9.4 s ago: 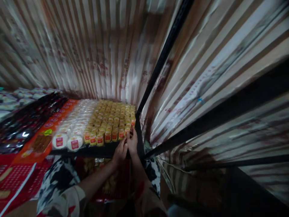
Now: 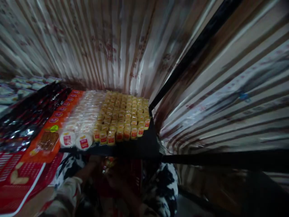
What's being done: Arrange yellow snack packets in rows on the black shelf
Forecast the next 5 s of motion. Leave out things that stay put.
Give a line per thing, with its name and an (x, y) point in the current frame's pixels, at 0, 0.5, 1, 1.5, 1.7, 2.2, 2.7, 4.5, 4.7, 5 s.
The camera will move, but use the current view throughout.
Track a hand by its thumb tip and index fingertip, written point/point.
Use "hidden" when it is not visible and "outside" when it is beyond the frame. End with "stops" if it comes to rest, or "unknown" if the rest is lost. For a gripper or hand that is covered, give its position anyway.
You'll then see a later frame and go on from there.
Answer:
yellow snack packet with red label: hidden hidden hidden (121, 171) (126, 167) (139, 154) (151, 133) (147, 129) stops
left hand: (105, 154)/(105, 152) (108, 164)/(108, 162) (114, 175)/(118, 169) (120, 176)/(120, 166) (126, 173)/(127, 164) (137, 158)/(136, 151) (142, 154)/(142, 145) unknown

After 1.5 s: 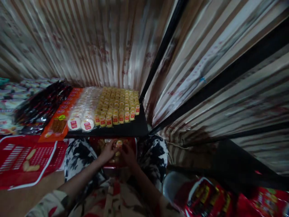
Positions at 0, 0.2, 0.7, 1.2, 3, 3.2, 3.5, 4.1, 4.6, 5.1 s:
yellow snack packet with red label: (119, 145) (123, 139) (132, 129) (141, 115) (138, 113) stops
yellow snack packet with red label: hidden hidden hidden hidden hidden hidden hidden (113, 148) (119, 145) (121, 140)
left hand: (118, 147)/(118, 141) (123, 143)/(123, 138) (130, 131)/(129, 126) (133, 128)/(134, 123) unknown
right hand: (120, 149)/(121, 143) (125, 145)/(125, 138) (132, 136)/(134, 131) (140, 119)/(142, 116) (117, 152)/(116, 154) (117, 153)/(115, 155) (117, 153)/(115, 153) (119, 145)/(117, 142) unknown

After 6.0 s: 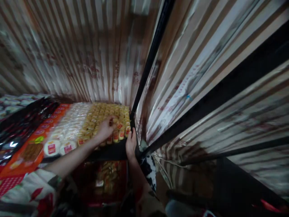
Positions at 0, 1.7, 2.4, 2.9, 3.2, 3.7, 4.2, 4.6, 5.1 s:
yellow snack packet with red label: (118, 124) hidden (130, 112) stops
yellow snack packet with red label: hidden hidden hidden hidden hidden hidden (96, 176) (104, 178) (107, 172)
right hand: (132, 132)/(134, 128) (128, 131)/(130, 127) (131, 131)/(134, 127) (96, 182)/(93, 181) unknown

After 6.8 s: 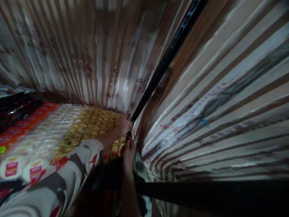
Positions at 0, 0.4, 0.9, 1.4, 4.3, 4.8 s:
yellow snack packet with red label: (129, 118) (129, 120) (129, 123) (129, 126) stops
yellow snack packet with red label: hidden hidden hidden hidden outside (85, 207)
left hand: (128, 124)/(129, 121) (130, 122)/(130, 122) (131, 126)/(132, 123) (100, 214)/(112, 204) outside/(74, 207) (81, 208)/(86, 185)
right hand: (130, 141)/(130, 137) (129, 142)/(128, 138) (130, 146)/(130, 141) (116, 176)/(114, 169) unknown

